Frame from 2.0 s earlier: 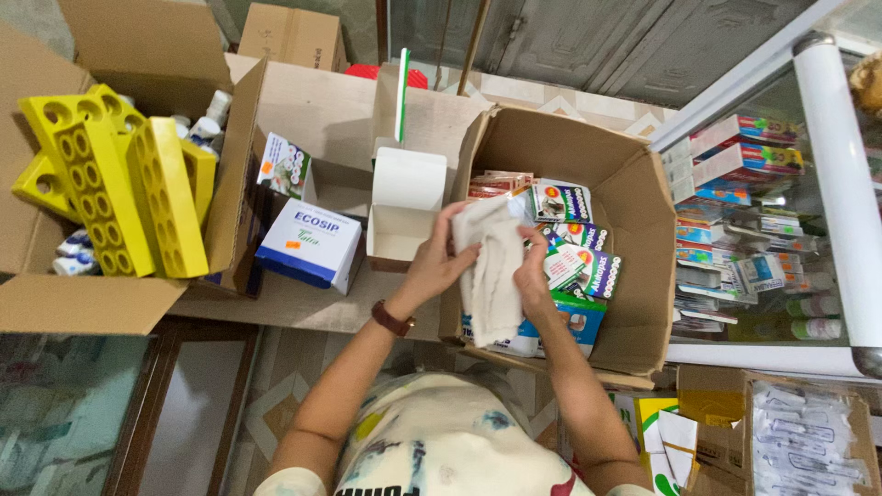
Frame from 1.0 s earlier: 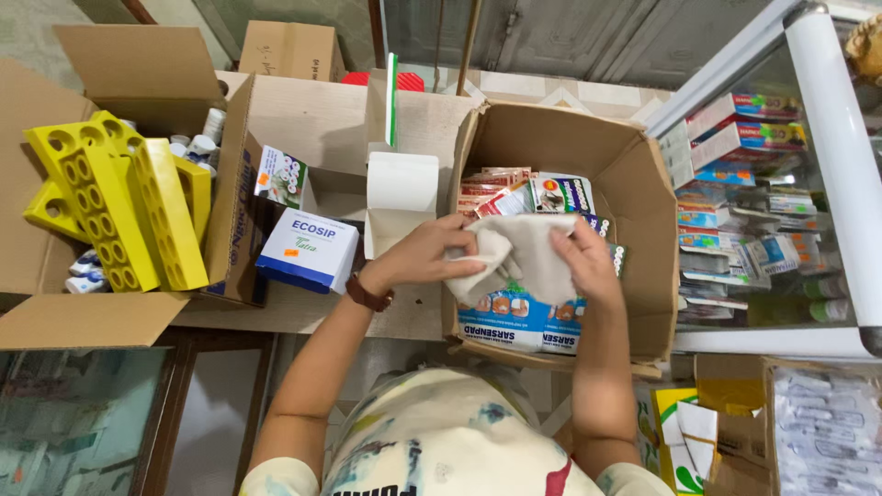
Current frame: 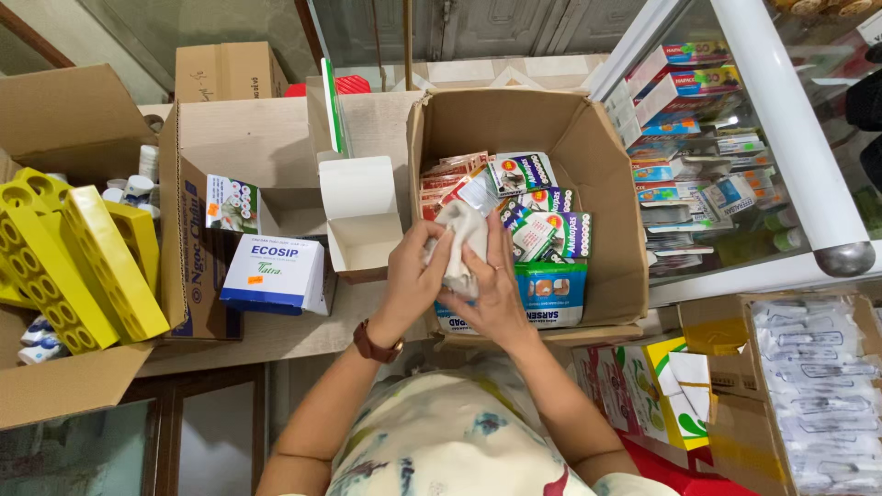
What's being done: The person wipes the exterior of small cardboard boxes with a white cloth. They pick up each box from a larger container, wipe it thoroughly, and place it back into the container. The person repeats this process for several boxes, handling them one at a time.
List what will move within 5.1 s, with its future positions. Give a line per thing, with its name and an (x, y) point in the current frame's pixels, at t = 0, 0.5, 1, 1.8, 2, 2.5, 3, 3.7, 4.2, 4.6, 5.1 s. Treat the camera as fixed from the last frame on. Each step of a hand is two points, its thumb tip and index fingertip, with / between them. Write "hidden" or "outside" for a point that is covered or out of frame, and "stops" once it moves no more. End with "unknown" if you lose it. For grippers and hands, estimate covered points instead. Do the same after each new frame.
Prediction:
white cloth: (462, 245) (490, 247) (478, 246) (497, 252) (504, 251) (585, 230) (617, 239) (601, 247) (511, 207) (330, 121) (351, 124)
blue and white ECOSIP box: (276, 274) (276, 274) (276, 274) (299, 272) (308, 275) (300, 303) (328, 282) (288, 285) (292, 265) (295, 258) (289, 253)
long open Sarsenpad display box: (325, 113) (325, 113) (325, 113) (325, 113) (325, 113) (325, 113) (325, 113) (325, 113) (325, 113) (330, 72) (322, 123)
left hand: (451, 238)/(445, 235) (501, 293)/(484, 229) (430, 271)/(427, 241) (295, 289)/(246, 272) (322, 312)/(280, 278) (303, 348)/(273, 316) (320, 331)/(286, 289) (300, 321)/(260, 299) (300, 292)/(255, 277) (316, 291)/(253, 285) (328, 281)/(273, 272)
right hand: (439, 290)/(467, 243) (499, 258)/(487, 230) (492, 220)/(471, 210) (511, 226)/(496, 216) (517, 226)/(500, 214) (602, 226)/(586, 203) (635, 233)/(631, 217) (614, 239)/(607, 224) (512, 202)/(504, 174) (326, 101)/(336, 106) (336, 95)/(340, 97)

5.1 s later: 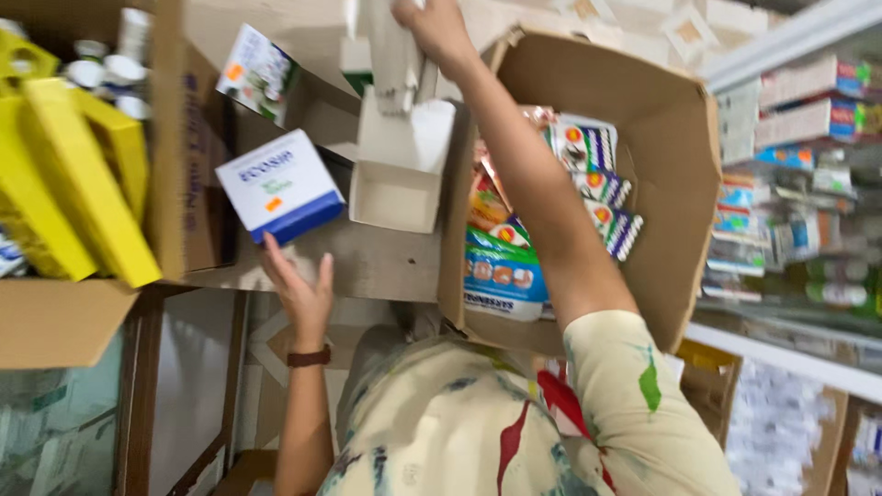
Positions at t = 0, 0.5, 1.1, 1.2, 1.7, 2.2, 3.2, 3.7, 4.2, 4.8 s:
white cloth: (397, 55) (500, 157) (664, 320) (662, 329) (650, 354) (653, 348) (639, 360) (664, 369) (685, 317) (629, 311)
blue and white ECOSIP box: (281, 186) (281, 186) (281, 186) (281, 186) (281, 186) (279, 202) (297, 147) stops
long open Sarsenpad display box: (361, 44) (444, 111) (572, 214) (578, 224) (579, 252) (585, 246) (581, 265) (539, 282) (463, 370) (480, 366)
small open box with green and purple printed lid: (269, 80) (269, 80) (269, 80) (260, 64) (336, 61) (344, 57) stops
open brown box with white lid: (400, 165) (400, 165) (400, 165) (400, 165) (400, 165) (400, 165) (429, 130) (422, 127) stops
left hand: (329, 258)/(263, 237) (357, 269)/(328, 247) (344, 173)/(341, 163) (290, 110)/(285, 95) (323, 80)/(331, 69) (326, 243)/(268, 203) (410, 203)/(401, 167) (429, 325)/(383, 247) (391, 383)/(366, 312) (382, 394)/(378, 336)

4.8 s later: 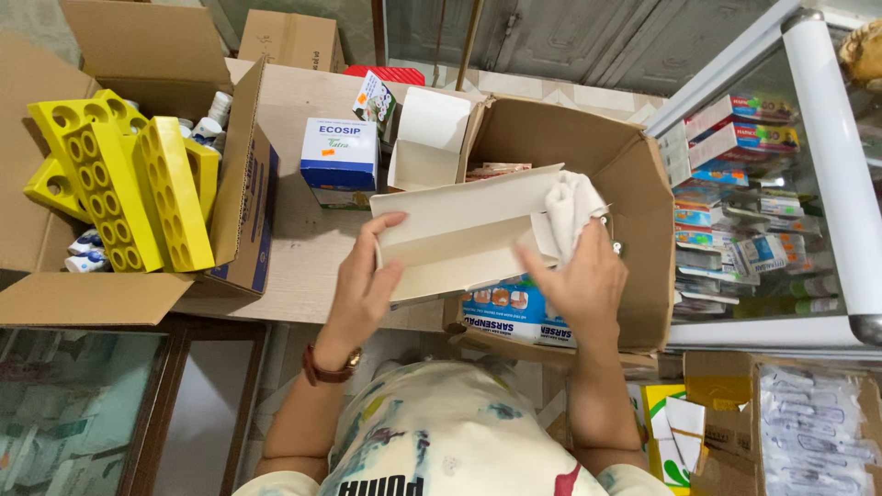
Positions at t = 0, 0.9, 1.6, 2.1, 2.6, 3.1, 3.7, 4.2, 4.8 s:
white cloth: (573, 209) (564, 261) (395, 275) (420, 258) (430, 220) (437, 205) (499, 256) (643, 278) (636, 296)
long open Sarsenpad display box: (466, 237) (348, 225) (364, 249) (354, 246) (355, 251) (358, 248) (365, 256) stops
blue and white Sarsenpad pouch: (502, 310) (502, 310) (502, 310) (502, 310) (502, 310) (502, 310) (502, 310) (502, 310) (504, 291)
left hand: (396, 265)/(394, 220) (308, 285)/(283, 233) (344, 295)/(322, 259) (345, 296)/(316, 251) (336, 304)/(309, 259) (337, 301)/(311, 261) (495, 286)/(473, 227) (553, 256)/(550, 237) (511, 275)/(511, 259)
right hand: (529, 249)/(583, 213) (580, 237)/(567, 219) (395, 280)/(401, 257) (401, 242)/(414, 218) (421, 201)/(434, 194) (432, 186)/(437, 183) (502, 246)/(488, 216) (657, 266)/(640, 241) (654, 280)/(632, 262)

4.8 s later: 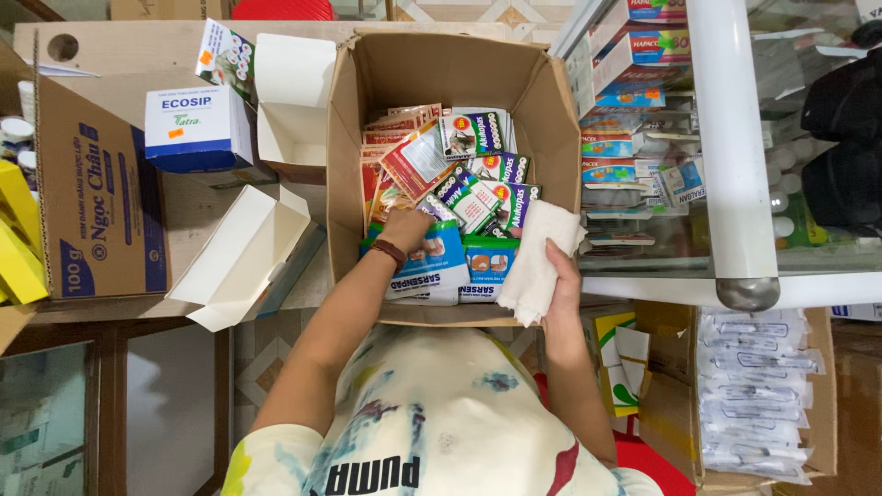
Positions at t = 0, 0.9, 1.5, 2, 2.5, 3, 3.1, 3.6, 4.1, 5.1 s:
white cloth: (537, 262) (427, 201) (375, 189) (437, 169) (423, 244) (491, 227) (495, 220) (435, 204) (374, 217) hidden
blue and white Sarsenpad pouch: (425, 262) (409, 199) (437, 192) (413, 229) (394, 195) (411, 204) (433, 214) (423, 199) (436, 184) (446, 209)
left hand: (430, 244)/(429, 226) (398, 188)/(431, 173) (376, 196)/(412, 169) (391, 189)/(434, 179) (329, 170)/(399, 146) (373, 181)/(406, 174) (405, 187)/(422, 181) (411, 183)/(450, 180) (379, 196)/(420, 174) (460, 225)/(485, 198)
right hand: (550, 244)/(535, 221) (407, 237)/(438, 193) (353, 231)/(356, 185) (402, 196)/(430, 149) (423, 277)/(404, 244) (504, 225)/(485, 211) (503, 219)/(482, 205) (424, 242)/(442, 199) (362, 256)/(358, 208) (473, 192)/(445, 183)

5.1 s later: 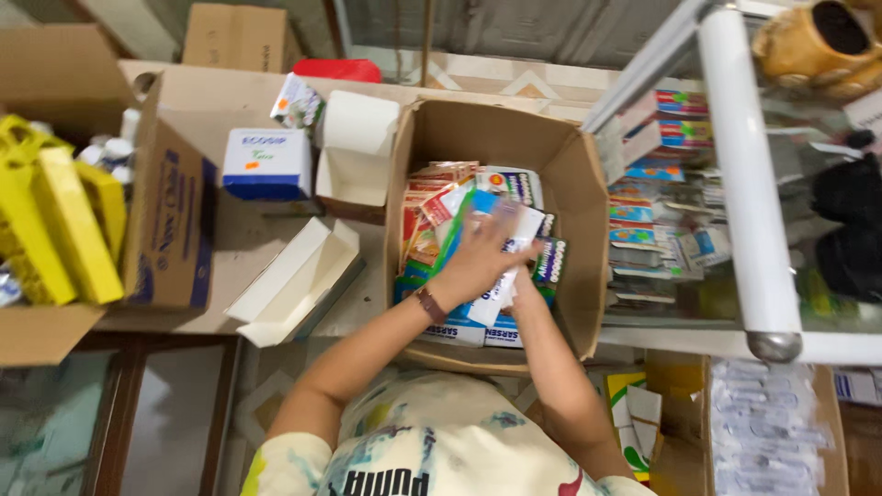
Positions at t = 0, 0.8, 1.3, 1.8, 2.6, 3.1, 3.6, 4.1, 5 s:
white cloth: hidden (485, 257) (485, 257) (486, 259) (491, 256) (505, 247) (544, 238) (534, 246) (509, 218)
blue and white Sarsenpad pouch: (493, 248) (391, 275) (284, 274) (318, 273) (303, 285) (311, 266) stops
blue and white Sarsenpad pouch: (448, 324) (448, 324) (448, 324) (448, 324) (448, 324) (448, 324) (448, 324) (452, 309) (494, 223)
left hand: (506, 263)/(532, 241) (377, 246)/(378, 242) (262, 292)/(265, 288) (300, 284)/(300, 286) (326, 286)/(329, 284) (340, 272)/(337, 264) (460, 271)/(460, 258) (464, 291)/(466, 275) (479, 228)/(486, 208)
right hand: (514, 236)/(488, 226) (499, 228)/(474, 226) (500, 227)/(473, 224) (500, 227)/(474, 224) (508, 226)/(481, 223) (527, 220)/(497, 215) (570, 227)/(540, 207) (562, 233)/(537, 218) (496, 232)/(510, 204)

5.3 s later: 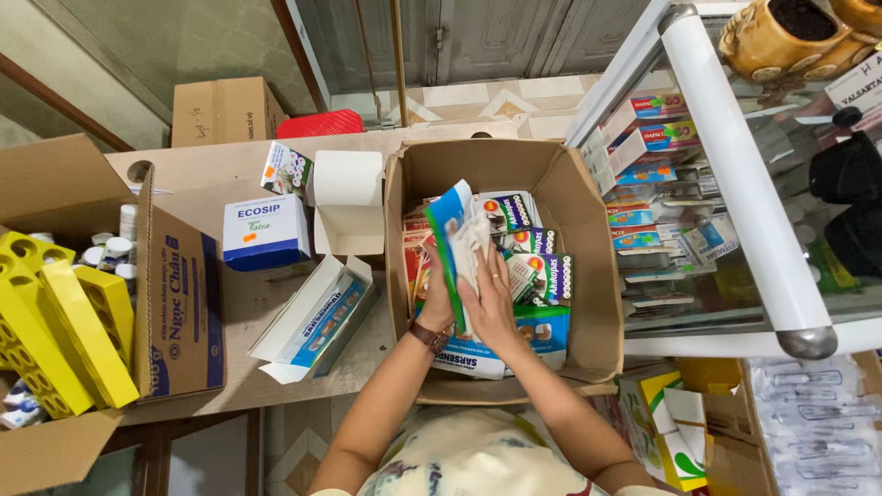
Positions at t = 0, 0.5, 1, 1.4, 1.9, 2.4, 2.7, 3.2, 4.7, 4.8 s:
white cloth: (473, 248) (427, 257) (458, 230) (469, 264) (539, 263) (525, 276) (476, 254) (427, 268) hidden hidden
blue and white Sarsenpad pouch: (452, 248) (483, 249) (466, 294) (452, 256) (477, 263) (492, 277) (457, 253) (482, 236) (489, 257) (489, 267)
left hand: (429, 245)/(463, 221) (445, 256)/(468, 236) (442, 250)/(474, 239) (407, 238)/(465, 224) (443, 249)/(473, 243) (493, 262)/(477, 224) (438, 240)/(480, 233) (431, 245)/(464, 227) (495, 261)/(464, 217) (497, 267)/(484, 223)
right hand: (465, 279)/(478, 244) (417, 299)/(416, 256) (445, 264)/(457, 223) (458, 299)/(460, 263) (549, 244)/(520, 234) (523, 260)/(510, 241) (464, 287)/(477, 246) (424, 303)/(417, 263) (492, 235)/(471, 224) (496, 234)/(474, 221)

